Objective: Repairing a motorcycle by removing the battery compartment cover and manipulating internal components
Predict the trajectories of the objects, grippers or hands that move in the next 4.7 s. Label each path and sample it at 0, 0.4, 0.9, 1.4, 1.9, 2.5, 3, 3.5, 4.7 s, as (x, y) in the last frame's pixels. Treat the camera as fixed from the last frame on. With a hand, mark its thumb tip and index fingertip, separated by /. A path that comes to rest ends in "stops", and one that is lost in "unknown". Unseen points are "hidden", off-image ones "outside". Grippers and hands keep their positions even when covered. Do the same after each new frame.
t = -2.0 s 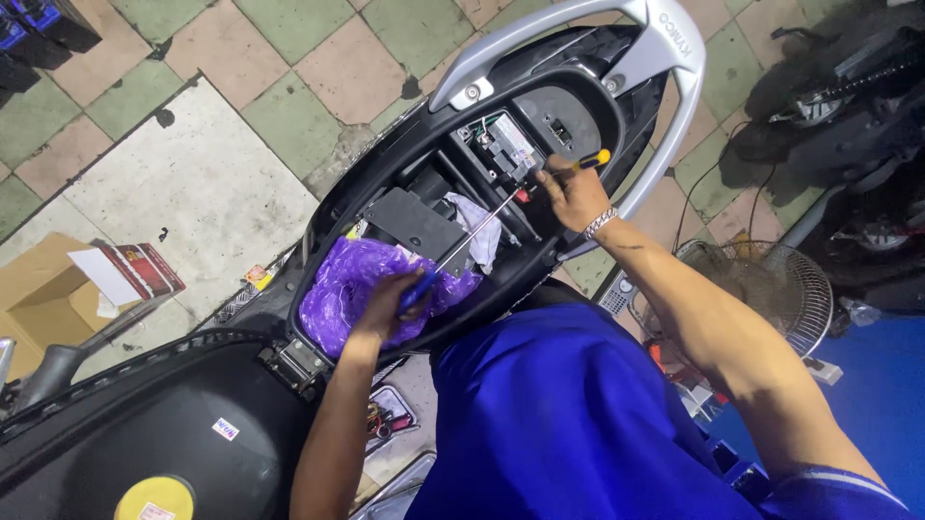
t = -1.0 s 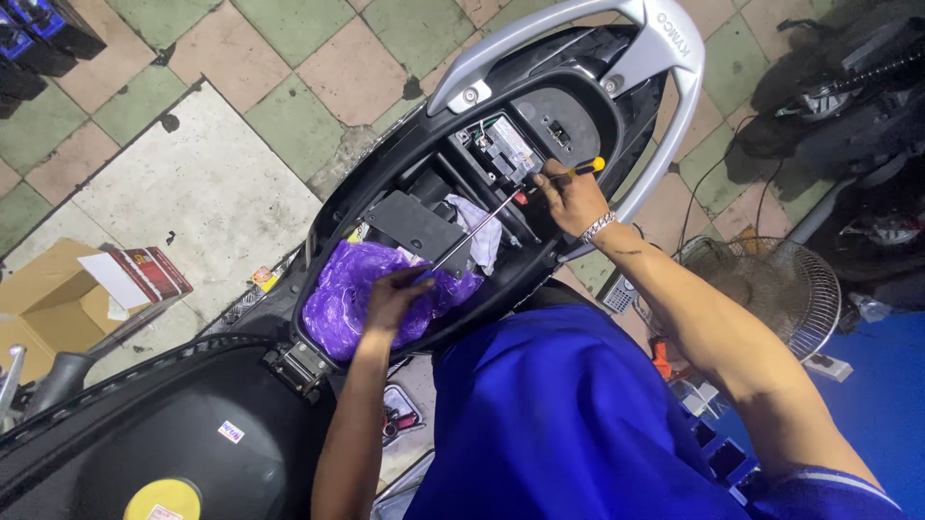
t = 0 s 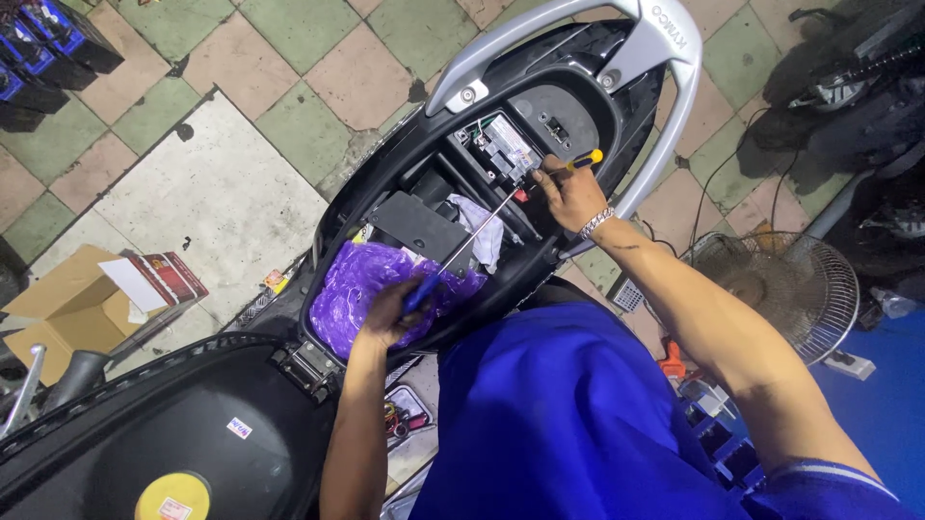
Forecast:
yellow and black screwdriver: (571, 165) (572, 164) (572, 164) (576, 163) (575, 162) (577, 159) (576, 162) (606, 164) (521, 136)
left hand: (422, 275)/(430, 286) (417, 263)/(426, 285) (430, 278)/(434, 283) (428, 275)/(422, 258) (433, 283)/(427, 264) (428, 274)/(428, 288) (435, 283)/(435, 295) (440, 284)/(437, 280) (437, 278)/(428, 298)
right hand: (534, 171)/(544, 183) (535, 172)/(544, 183) (536, 171)/(547, 182) (536, 170)/(547, 181) (536, 169)/(548, 182) (537, 169)/(547, 178) (536, 170)/(547, 182) (566, 176)/(580, 197) (539, 162)/(538, 157)

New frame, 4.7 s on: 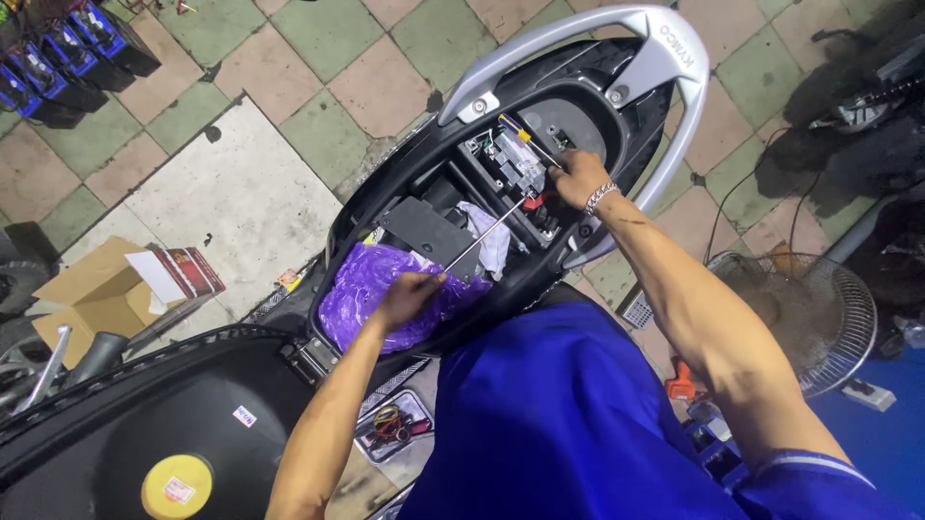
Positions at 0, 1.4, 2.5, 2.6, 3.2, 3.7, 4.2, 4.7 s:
long blue-handled screwdriver: (462, 254) (626, 228) (631, 210) (632, 207) (631, 219) (662, 285) (664, 430) outside
yellow and black screwdriver: (532, 144) (632, 185) (625, 177) (626, 172) (623, 176) (679, 248) (697, 393) outside
red battery cable with terminal cap: (535, 202) (547, 193) (543, 197) (544, 196) (553, 187) (555, 195) (555, 195) hidden
left hand: (443, 280)/(434, 299) (535, 205)/(530, 213) (514, 197)/(510, 203) (529, 200)/(524, 204) (540, 191)/(533, 192) (664, 335)/(648, 323) (651, 468)/(638, 452) outside
right hand: (549, 170)/(547, 165) (607, 192)/(607, 229) (610, 182)/(618, 223) (610, 182)/(619, 223) (609, 185)/(614, 223) (649, 253)/(634, 283) (692, 402)/(660, 394) outside

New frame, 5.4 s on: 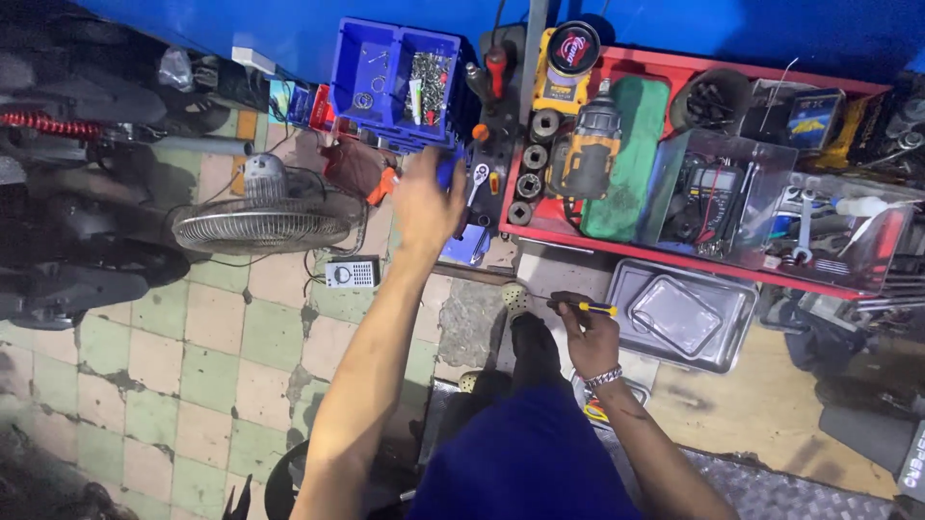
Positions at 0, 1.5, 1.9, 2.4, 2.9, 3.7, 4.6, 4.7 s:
long blue-handled screwdriver: (449, 170) (423, 213) (432, 180) (493, 95) (481, 66) (481, 56) (508, 97) (508, 97)
yellow and black screwdriver: (578, 305) (575, 278) (556, 280) (579, 286) (588, 289) (593, 291) (502, 230) (483, 226)
left hand: (458, 163)/(446, 155) (411, 224)/(402, 219) (439, 180)/(429, 176) (506, 94)/(493, 72) (489, 75)/(476, 64) (489, 64)/(472, 46) (532, 235)/(523, 207) (503, 224)/(493, 212)
right hand: (563, 304)/(560, 307) (556, 279)/(558, 281) (539, 280)/(538, 283) (565, 287)/(564, 284) (576, 290)/(571, 285) (580, 291)/(581, 285) (524, 258)/(519, 243) (514, 248)/(508, 236)

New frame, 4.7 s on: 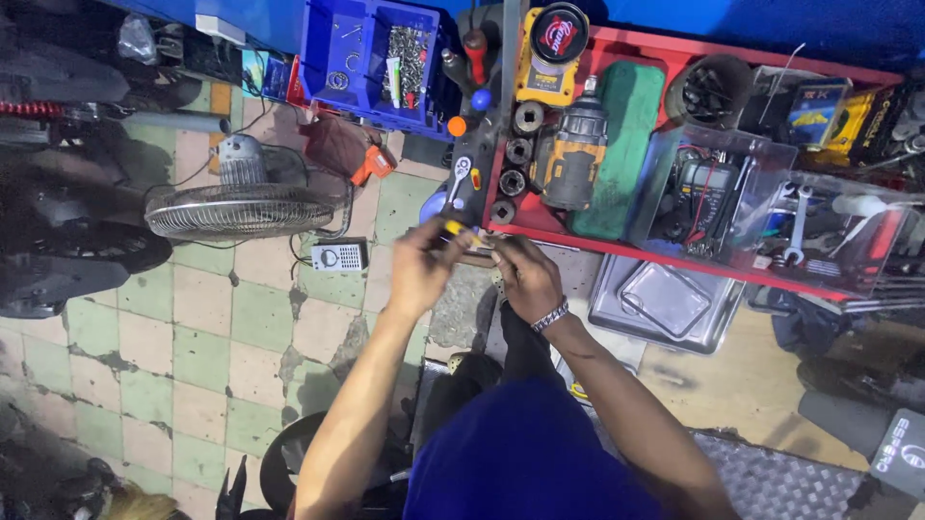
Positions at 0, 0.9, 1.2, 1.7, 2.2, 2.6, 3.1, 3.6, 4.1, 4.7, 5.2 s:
yellow and black screwdriver: (461, 233) (463, 165) hidden hidden hidden hidden hidden hidden hidden hidden hidden
long metal pliers: hidden hidden (370, 429) outside outside outside outside outside outside outside outside
left hand: (478, 239)/(468, 225) (456, 262)/(451, 255) (371, 425)/(372, 418) outside outside outside outside outside outside outside outside
right hand: (493, 255)/(487, 243) (500, 318)/(503, 300) (418, 375)/(425, 356) outside outside outside outside outside outside outside outside

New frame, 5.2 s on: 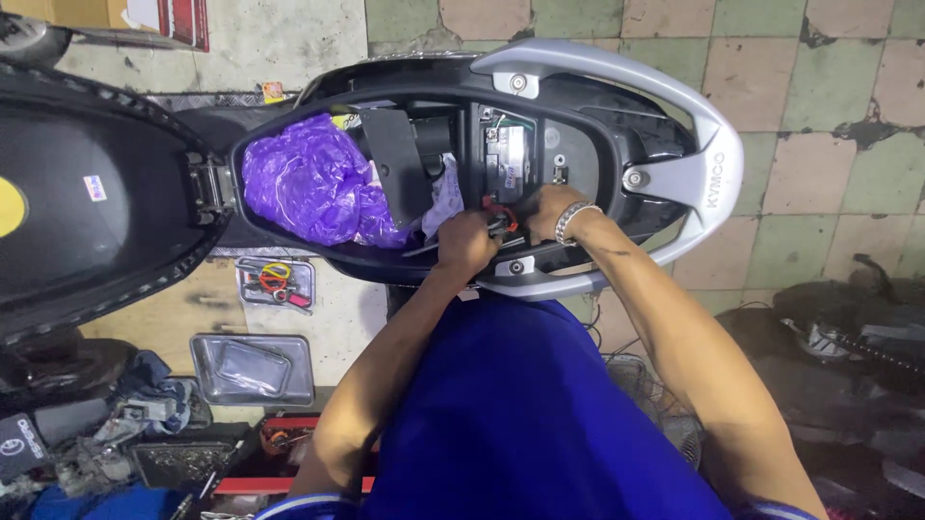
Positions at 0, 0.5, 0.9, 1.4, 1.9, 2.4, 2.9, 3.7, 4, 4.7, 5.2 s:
long metal pliers: (452, 240) (457, 222) (458, 215) (457, 206) (456, 222) (468, 221) (464, 228) (486, 227) (487, 227) (459, 219) (470, 222)
red battery cable with terminal cap: (503, 212) (503, 212) hidden hidden hidden (496, 196) (493, 197) (489, 199) (488, 200) (499, 206) (497, 210)
left hand: (503, 234)/(486, 232) (498, 233)/(506, 221) (502, 217)/(510, 209) (501, 219)/(509, 216) (506, 230)/(494, 220) (520, 236)/(524, 217) (514, 236)/(515, 219) (512, 230)/(512, 216) (511, 231)/(513, 217) (501, 237)/(511, 212) (497, 242)/(501, 226)
right hand: (527, 221)/(528, 224) (522, 235)/(523, 234) (519, 234)/(519, 242) (638, 213)/(646, 198) (649, 206)/(651, 196) (624, 217)/(625, 215) (626, 208)/(625, 208) (623, 206)/(624, 208) (625, 204)/(624, 205) (627, 202)/(622, 204) (621, 209)/(621, 207)

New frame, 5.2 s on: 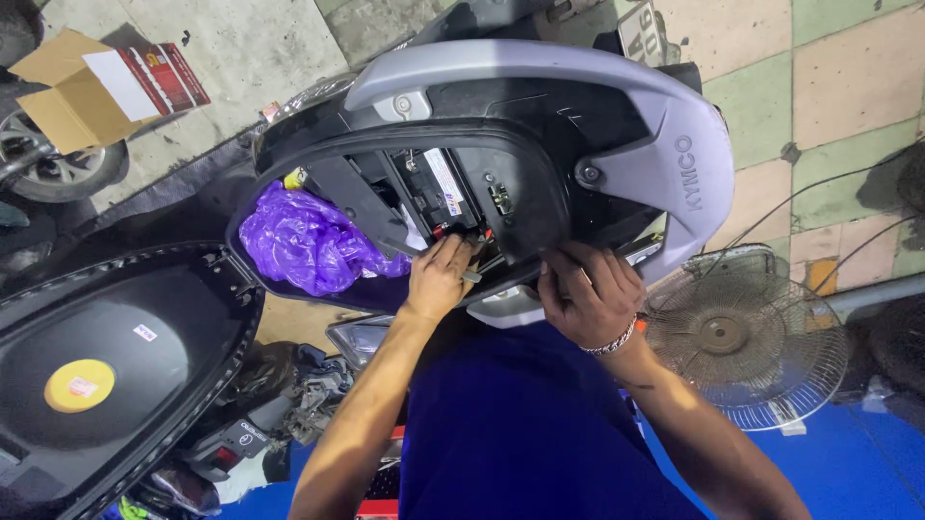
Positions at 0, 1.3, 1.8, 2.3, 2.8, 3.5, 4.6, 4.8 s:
long metal pliers: (434, 257) (477, 291) (463, 206) (510, 202) (546, 202) (551, 199) (576, 190) (575, 190)
red battery cable with terminal cap: (460, 231) (445, 261) (460, 229) (463, 230) (471, 234) (467, 230) (459, 246) (459, 246)
left hand: (472, 265)/(470, 247) (414, 300)/(415, 290) (450, 258)/(448, 248) (458, 246)/(463, 249) (461, 251)/(454, 248) (458, 245)/(460, 245) (376, 214)/(370, 214) (369, 220)/(368, 219)
right hand: (546, 261)/(547, 257) (492, 333)/(505, 341) (484, 240)/(515, 235) (519, 244)/(540, 243) (547, 241)/(574, 249) (549, 243)/(571, 249) (559, 229)/(578, 240) (558, 226)/(576, 241)

